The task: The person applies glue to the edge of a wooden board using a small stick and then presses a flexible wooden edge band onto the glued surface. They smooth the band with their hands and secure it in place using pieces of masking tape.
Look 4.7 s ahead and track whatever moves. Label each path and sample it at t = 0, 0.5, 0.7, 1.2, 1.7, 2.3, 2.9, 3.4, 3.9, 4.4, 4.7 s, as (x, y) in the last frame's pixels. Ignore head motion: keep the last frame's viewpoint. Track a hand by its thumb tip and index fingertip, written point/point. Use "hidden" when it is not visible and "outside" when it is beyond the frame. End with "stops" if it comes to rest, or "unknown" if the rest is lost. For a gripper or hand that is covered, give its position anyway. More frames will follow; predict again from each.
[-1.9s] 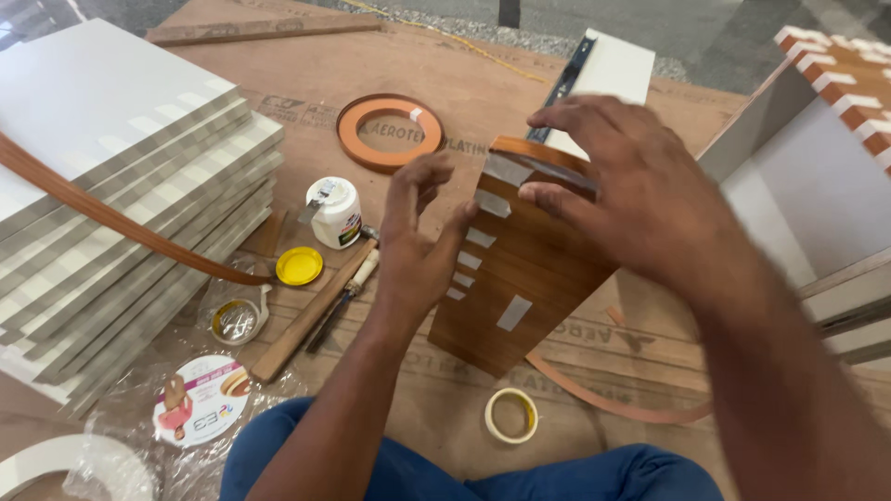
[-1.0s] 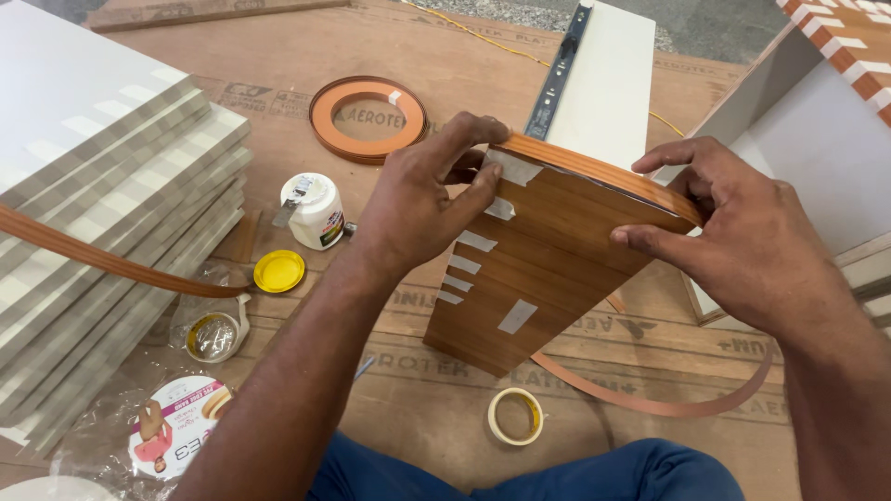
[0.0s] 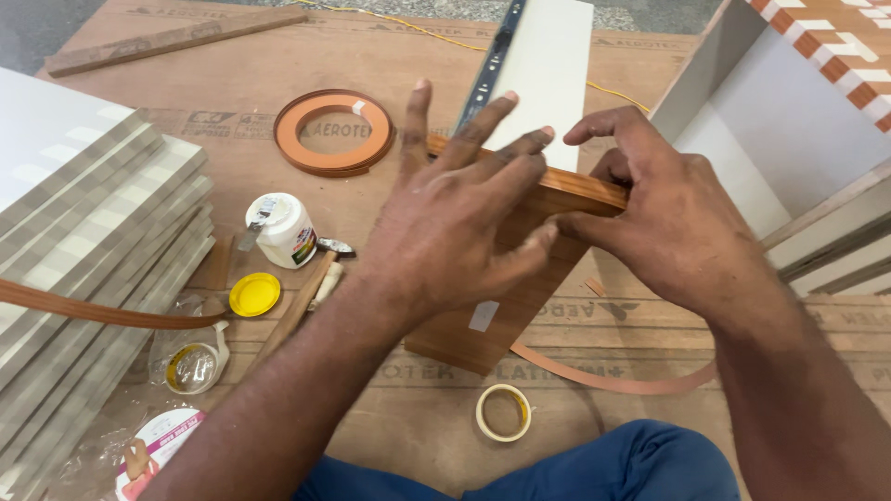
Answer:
long wood-grain edge band strip: (607, 193) (598, 199) (568, 190) (690, 240) (641, 222) (634, 198) (640, 201) (653, 215) (653, 215) (653, 215) (678, 222)
small flat glue spreader stick: (251, 235) (251, 235) (251, 235) (251, 235) (251, 235) (257, 220) (269, 198) (244, 210) (244, 219) (279, 206) (393, 218)
left hand: (549, 230)/(534, 169) (580, 262)/(572, 184) (465, 209)/(453, 125) (319, 277)/(314, 260) (330, 306)/(326, 294) (258, 232)/(233, 232) (252, 202)/(254, 202) (224, 216)/(227, 213) (219, 232)/(222, 233) (257, 229)/(255, 225) (355, 269)/(344, 246)
right hand: (551, 223)/(581, 143) (552, 221)/(594, 151) (516, 240)/(545, 132) (463, 247)/(447, 134) (629, 288)/(649, 186) (613, 209)/(613, 181) (620, 225)/(642, 163) (648, 258)/(683, 167) (636, 246)/(663, 156) (640, 256)/(668, 170) (654, 274)/(684, 198)

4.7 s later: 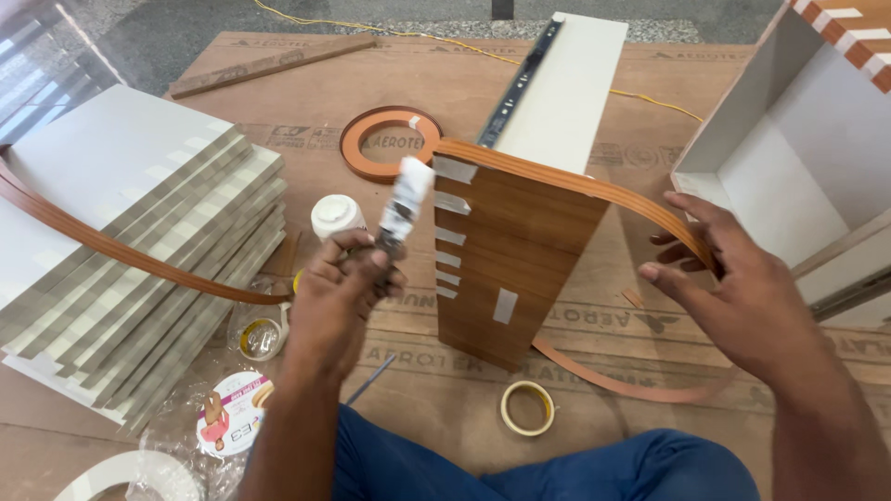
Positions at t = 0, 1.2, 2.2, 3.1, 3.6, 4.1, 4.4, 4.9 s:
long wood-grain edge band strip: (675, 225) (770, 196) (843, 108) (819, 128) (740, 198) (782, 188) (768, 187) (767, 186)
small flat glue spreader stick: (401, 212) (677, 301) (673, 235) (706, 258) (646, 276) (685, 231) (685, 232) (673, 239)
left hand: (377, 257)/(370, 239) (562, 318)/(561, 308) (582, 293)/(606, 240) (595, 318)/(624, 257) (569, 335)/(569, 279) (615, 290)/(606, 235) (607, 299)/(605, 244) (579, 305)/(598, 245)
right hand: (643, 272)/(679, 202) (802, 230)/(804, 183) outside outside/(882, 126) (783, 248)/(779, 205) (826, 228)/(821, 188) (817, 231)/(809, 191) (813, 232)/(807, 191)

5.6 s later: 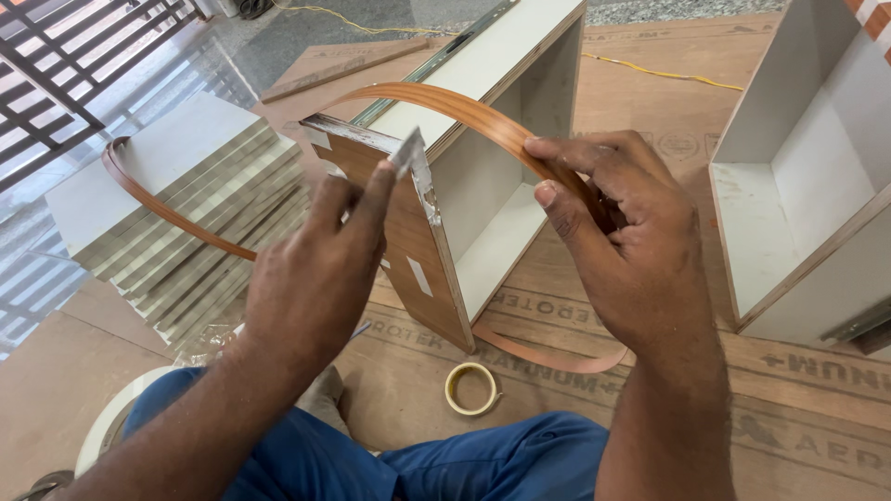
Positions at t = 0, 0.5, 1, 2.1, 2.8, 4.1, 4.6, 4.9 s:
long wood-grain edge band strip: (526, 149) (521, 141) (519, 154) (516, 163) (510, 166) stops
small flat glue spreader stick: (402, 156) (419, 174) (424, 209) (433, 199) (430, 219) (445, 240) (436, 230) (414, 153)
left hand: (379, 239)/(383, 179) (406, 240)/(397, 188) (393, 271)/(404, 220) (413, 270)/(412, 219) (423, 271)/(413, 223) (416, 302)/(429, 253) (390, 298)/(422, 237) (370, 242)/(397, 178)
right hand: (537, 189)/(535, 145) (534, 189)/(531, 143) (532, 202)/(528, 157) (532, 210)/(526, 168) (528, 214)/(521, 171) stops

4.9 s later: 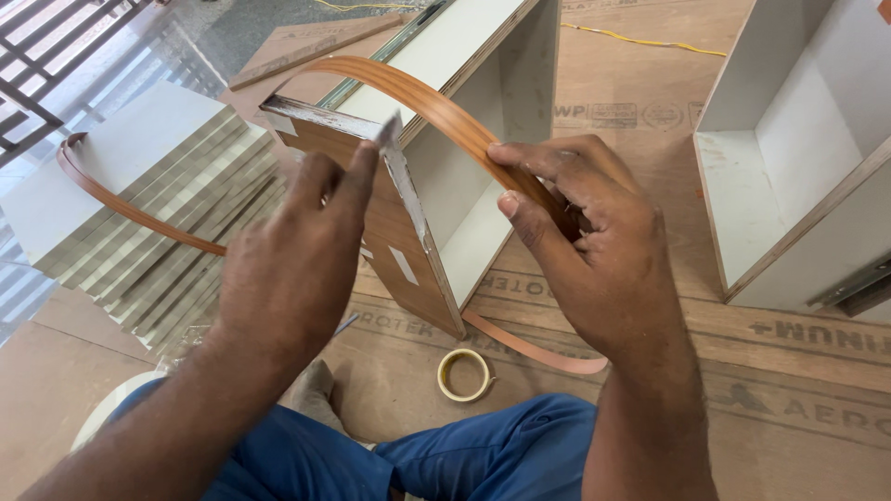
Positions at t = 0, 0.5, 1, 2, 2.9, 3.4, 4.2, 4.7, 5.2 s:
long wood-grain edge band strip: (487, 149) (487, 147) (489, 147) (488, 151) (494, 158) (503, 171) (579, 213) (523, 153) (519, 146)
small flat glue spreader stick: (384, 135) (399, 131) (410, 157) (407, 183) (426, 258) (243, 214) (306, 185) (279, 188) (279, 188)
left hand: (342, 232)/(367, 163) (364, 216)/(374, 154) (367, 223)/(380, 167) (391, 262)/(388, 211) (403, 307)/(415, 264) (229, 246)/(210, 209) (318, 193)/(292, 166) (419, 278)/(360, 178) (453, 273)/(411, 171)
right hand: (505, 200)/(497, 155) (506, 198)/(499, 154) (509, 199)/(504, 152) (508, 202)/(503, 157) (512, 208)/(507, 165) (528, 222)/(545, 178) (608, 272)/(638, 236) (546, 209)/(574, 156) (537, 207)/(562, 141)

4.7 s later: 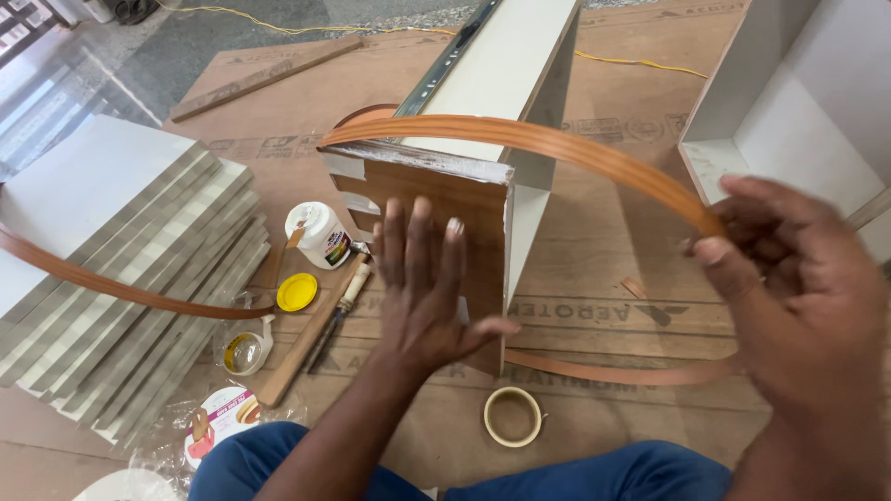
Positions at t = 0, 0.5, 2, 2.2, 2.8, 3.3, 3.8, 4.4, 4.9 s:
long wood-grain edge band strip: (661, 188) (678, 183) (703, 145) (713, 146) (703, 160) (689, 170) (672, 184) (700, 157) (693, 136)
left hand: (512, 327)/(451, 225) (555, 318)/(519, 212) (569, 257)/(515, 164) (563, 266)/(517, 171) (512, 254)/(479, 154) (537, 279)/(518, 164) (514, 347)/(515, 254) (487, 243)/(410, 131) (478, 237)/(401, 148)
right hand: (704, 246)/(730, 189) (709, 247)/(736, 175) (719, 207)/(754, 117) (731, 207)/(766, 116) (722, 215)/(753, 129) (703, 227)/(731, 140) (686, 241)/(707, 163) (720, 217)/(750, 135) (702, 226)/(743, 127)

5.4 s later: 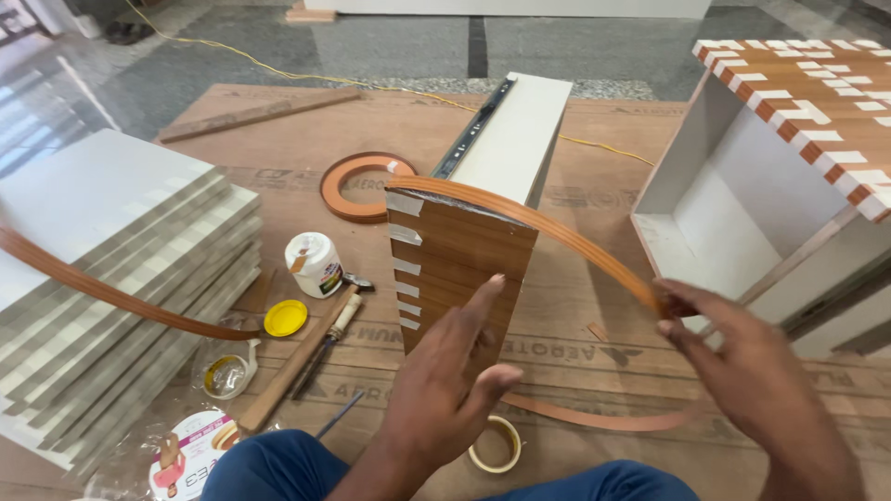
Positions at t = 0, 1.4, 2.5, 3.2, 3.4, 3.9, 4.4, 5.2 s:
long wood-grain edge band strip: (620, 271) (622, 256) (622, 256) (622, 256) (621, 242) (683, 261) (626, 215) (501, 179)
left hand: (525, 371)/(494, 281) (394, 361)/(333, 263) (559, 329)/(521, 204) (432, 447)/(423, 320) (379, 262)/(346, 216) (392, 243)/(376, 209) stops
right hand: (663, 325)/(667, 279) (481, 397)/(378, 323) (565, 292)/(569, 268) (468, 229)/(485, 131) (348, 200)/(372, 128) (419, 255)/(444, 175) (362, 227)/(379, 158) (402, 198)/(438, 185)

